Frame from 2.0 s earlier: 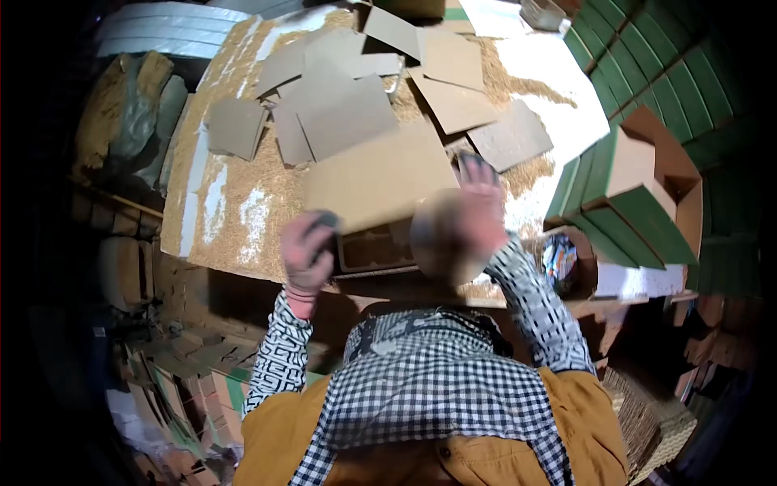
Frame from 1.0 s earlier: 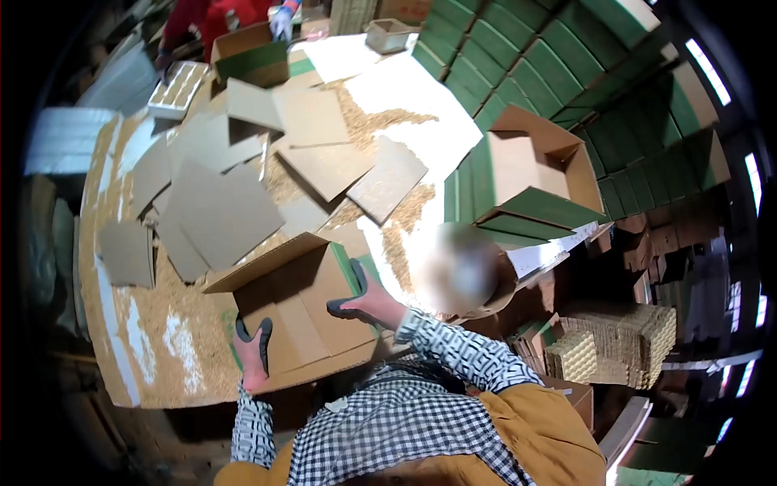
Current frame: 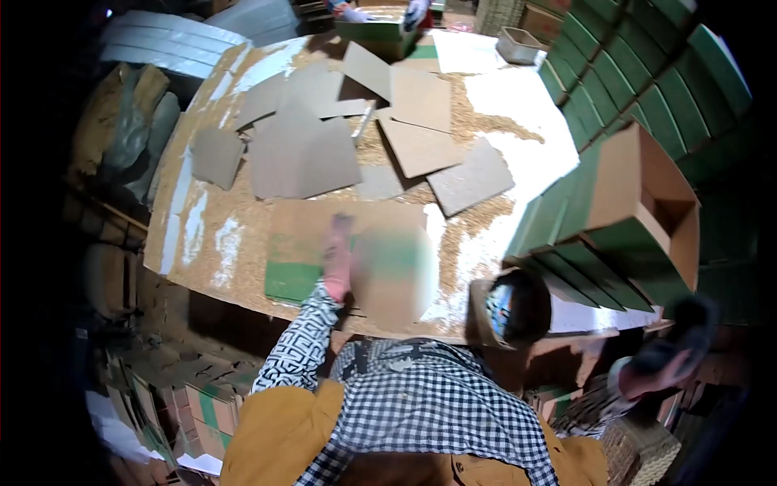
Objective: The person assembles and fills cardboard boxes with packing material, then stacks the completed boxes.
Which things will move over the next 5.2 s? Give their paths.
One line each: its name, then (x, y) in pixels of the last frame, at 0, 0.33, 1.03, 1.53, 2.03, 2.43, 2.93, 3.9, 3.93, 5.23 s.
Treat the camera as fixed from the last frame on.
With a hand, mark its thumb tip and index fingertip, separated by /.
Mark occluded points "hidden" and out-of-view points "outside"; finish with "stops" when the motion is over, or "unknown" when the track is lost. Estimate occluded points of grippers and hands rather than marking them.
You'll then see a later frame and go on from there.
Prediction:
green and brown cardboard box: (346, 255) (354, 261) (334, 253) (333, 291) (319, 251) (355, 268) (306, 254) (295, 263) (292, 262) (310, 272)
white foam tray of husks: (168, 231) (168, 231) (168, 231) (168, 231) (168, 231) (168, 250) (205, 235) (308, 259) (306, 261) hidden
grey cardboard sheet: (310, 158) (310, 158) (310, 158) (310, 158) (310, 158) (310, 158) (310, 158) (310, 161) (310, 165) (306, 267)
left hand: (365, 240)/(347, 216) (289, 240)/(274, 236) (258, 285)/(276, 259) (261, 313)/(276, 284) (259, 235)/(260, 222) (154, 274)/(160, 277) (180, 272)/(178, 265) (284, 173)/(265, 145) (288, 173)/(272, 144) (276, 310)/(279, 300)
right hand: (687, 328)/(703, 301) (414, 250)/(444, 239) (400, 224)/(418, 191) (405, 319)/(384, 299) (393, 229)/(411, 195) (415, 249)/(428, 204) (343, 245)/(349, 214) (339, 287)/(369, 256) (340, 286)/(367, 256) (333, 271)/(331, 248)

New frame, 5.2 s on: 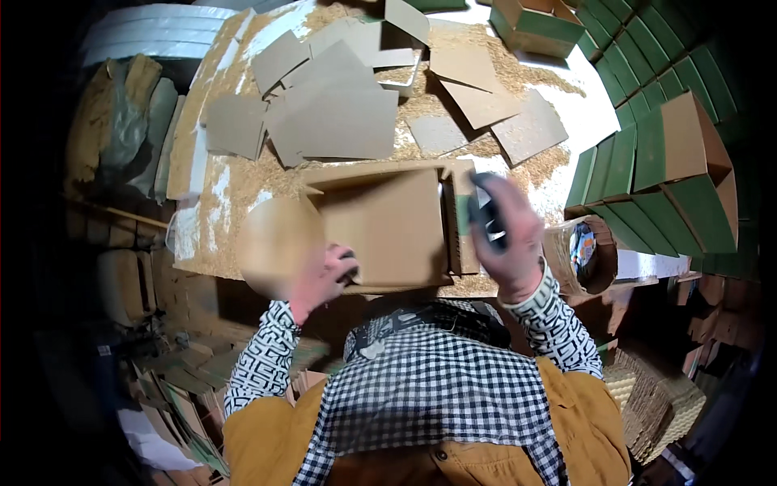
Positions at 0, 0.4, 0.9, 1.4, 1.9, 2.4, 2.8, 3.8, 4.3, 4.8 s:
green and brown cardboard box: (388, 228) (382, 220) (400, 206) (744, 207) (718, 155) stops
green and brown cardboard box: (358, 205) (358, 205) (358, 205) (358, 205) (392, 211) (393, 233) (382, 222) (411, 229) (373, 208) (414, 228)
left hand: (346, 277)/(351, 265) (321, 252)/(310, 204) (354, 218)/(350, 202) (651, 210)/(664, 156) (477, 192)/(458, 160) (305, 196)/(302, 188) (279, 188)/(288, 188) (379, 280)/(345, 231) (315, 208)/(300, 175) (186, 159)/(172, 171)
right hand: (451, 222)/(450, 195) (461, 215)/(455, 196) (444, 226)/(484, 177) (751, 273)/(752, 257) (719, 284)/(730, 262) (466, 219)/(478, 208) (433, 208)/(440, 197) (458, 229)/(452, 183) (456, 182)/(449, 177) (477, 206)/(488, 163)

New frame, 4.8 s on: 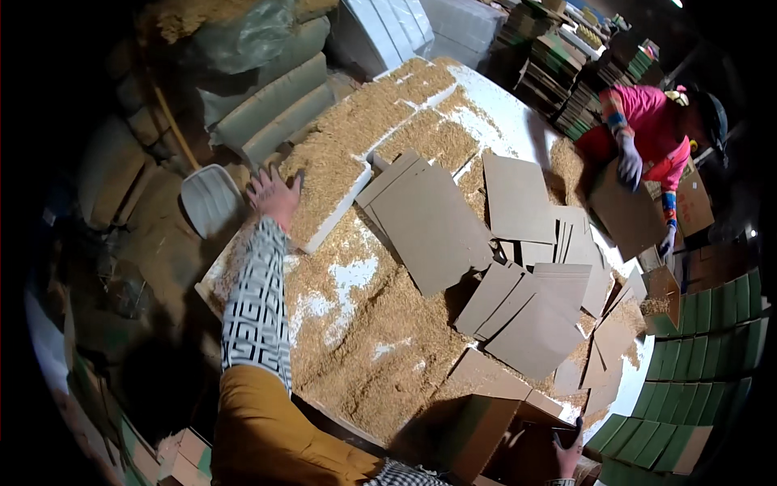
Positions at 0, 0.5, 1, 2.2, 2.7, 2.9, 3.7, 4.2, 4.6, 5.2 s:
green and brown cardboard box: (510, 440) (503, 450) (503, 440) (503, 466) (502, 446) (516, 454) (516, 454) (516, 454) (516, 454) (526, 471)
white foam tray of husks: (318, 182) (318, 212) (355, 351) (507, 456) (487, 444) (487, 444) (487, 444) (487, 444) (487, 444) hidden
grey cardboard sheet: hidden (453, 339) (453, 339) (453, 339) (444, 356) (403, 312) (451, 368) (466, 369) (468, 469) (501, 467)
small colorful leaflet: hidden hidden hidden hidden hidden hidden hidden (575, 484) (559, 474) hidden
left hand: (311, 179)/(277, 168) (337, 208)/(318, 180) (315, 342)/(310, 325) (455, 411)/(461, 398) (459, 347)/(463, 307) (428, 292)/(421, 268) (414, 399)/(402, 380) (414, 402)/(407, 384) (454, 442)/(454, 443) (443, 445)/(445, 412)
right hand: (555, 442)/(581, 421) (556, 441)/(580, 422) (544, 435)/(576, 417) (548, 475)/(563, 456) (537, 473)/(560, 463) (578, 484)/(585, 481) (576, 483)/(579, 482) outside (567, 480)/(576, 471) (550, 451)/(559, 435)

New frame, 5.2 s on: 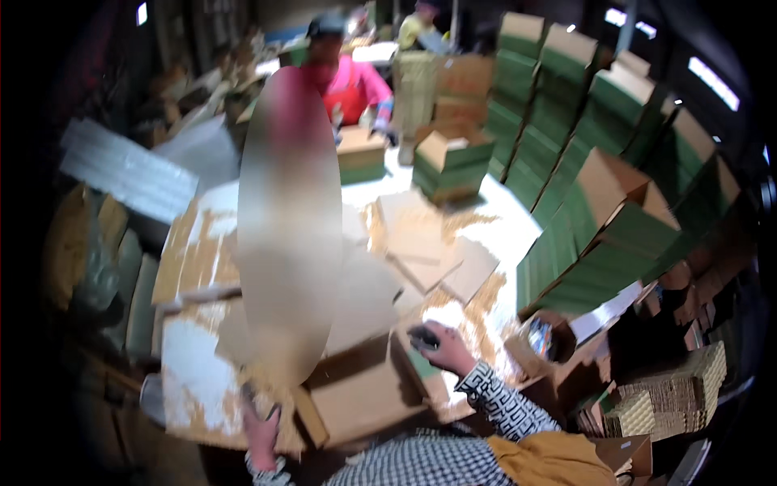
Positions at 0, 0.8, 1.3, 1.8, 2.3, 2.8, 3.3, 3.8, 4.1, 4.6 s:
green and brown cardboard box: (364, 389) (502, 257) (653, 193) (630, 195) stops
green and brown cardboard box: (419, 358) (419, 358) (419, 358) (394, 382) (382, 380) (383, 383) (420, 375) (415, 369) (410, 382) (402, 384)
left hand: (297, 410)/(276, 387) (389, 261)/(393, 242) (596, 253)/(593, 205) (427, 344)/(414, 330) (292, 365)/(286, 364) (278, 364)/(283, 356) (405, 406)/(375, 378) (368, 383)/(342, 358) (304, 338)/(307, 336) (241, 284)/(246, 284)
right hand: (403, 359)/(394, 343) (583, 265)/(580, 239) (690, 229)/(692, 221) (605, 312)/(620, 294) (439, 343)/(437, 339) (469, 328)/(469, 318) (459, 371)/(450, 338) (457, 343)/(450, 337) (456, 351)/(465, 318) (455, 358)/(468, 331)

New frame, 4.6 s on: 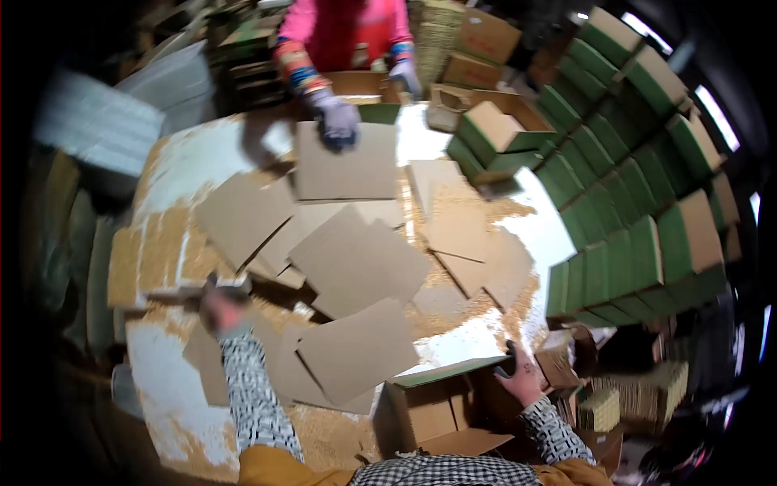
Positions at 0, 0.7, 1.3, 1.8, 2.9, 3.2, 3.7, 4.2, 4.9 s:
green and brown cardboard box: (449, 413) (523, 436) (523, 436) (523, 436) (523, 436) (523, 436) (523, 436) (482, 411) (457, 402)
white foam tray of husks: (204, 261) (409, 381) (530, 443) (558, 451) (558, 451) (558, 451) (558, 451) hidden hidden
grey cardboard sheet: (358, 350) (358, 350) (358, 350) (349, 336) (361, 356) (350, 366) (459, 426) (476, 406) hidden
small colorful leaflet: hidden hidden hidden hidden (582, 360) (548, 381) (473, 416) hidden hidden
left hand: (213, 275)/(219, 272) (316, 422)/(328, 409) (421, 416)/(414, 396) (312, 352)/(294, 342) (321, 371)/(281, 346) (310, 375)/(290, 354) (428, 427)/(427, 418) (439, 453)/(436, 432) (406, 391)/(377, 374)
right hand: (495, 375)/(510, 347) (544, 366)/(512, 338) (526, 409)/(537, 373) (564, 377)/(573, 377) (590, 349)/(597, 340) (481, 399)/(475, 384) (573, 386)/(577, 366) (494, 394)/(482, 385) (480, 398)/(478, 372)

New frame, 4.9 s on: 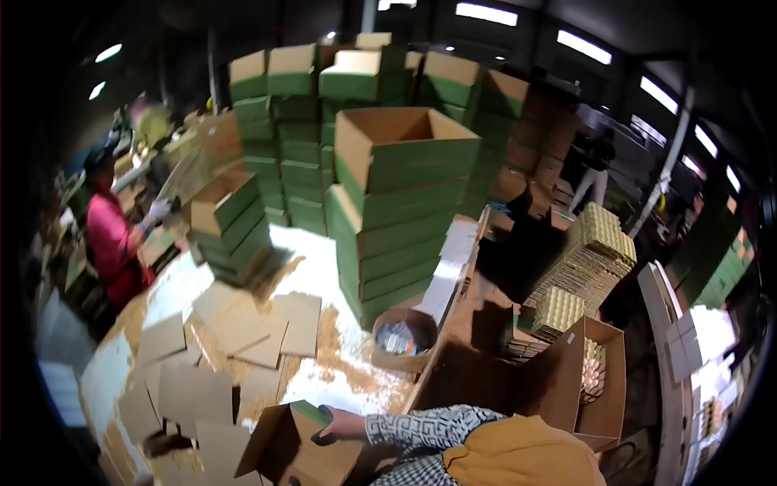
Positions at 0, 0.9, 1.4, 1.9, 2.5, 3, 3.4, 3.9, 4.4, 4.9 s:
green and brown cardboard box: (297, 447) (423, 115) (416, 108) (416, 108) (416, 108) hidden hidden hidden hidden hidden
left hand: (283, 458)/(265, 457) (360, 215)/(332, 182) (337, 217)/(313, 198) (355, 277)/(328, 261) (297, 482)/(262, 473) (268, 473)/(249, 463) (333, 443)/(327, 430) (480, 383)/(473, 379) (527, 263)/(531, 272) (521, 233)/(522, 237)
right hand: (320, 435)/(318, 414) (467, 128)/(448, 130) (449, 162)/(428, 166) (483, 251)/(460, 266) (377, 372)/(347, 398) outside (529, 468)/(500, 467) (554, 351)/(542, 349) (538, 317)/(531, 318) (532, 263)/(527, 260)

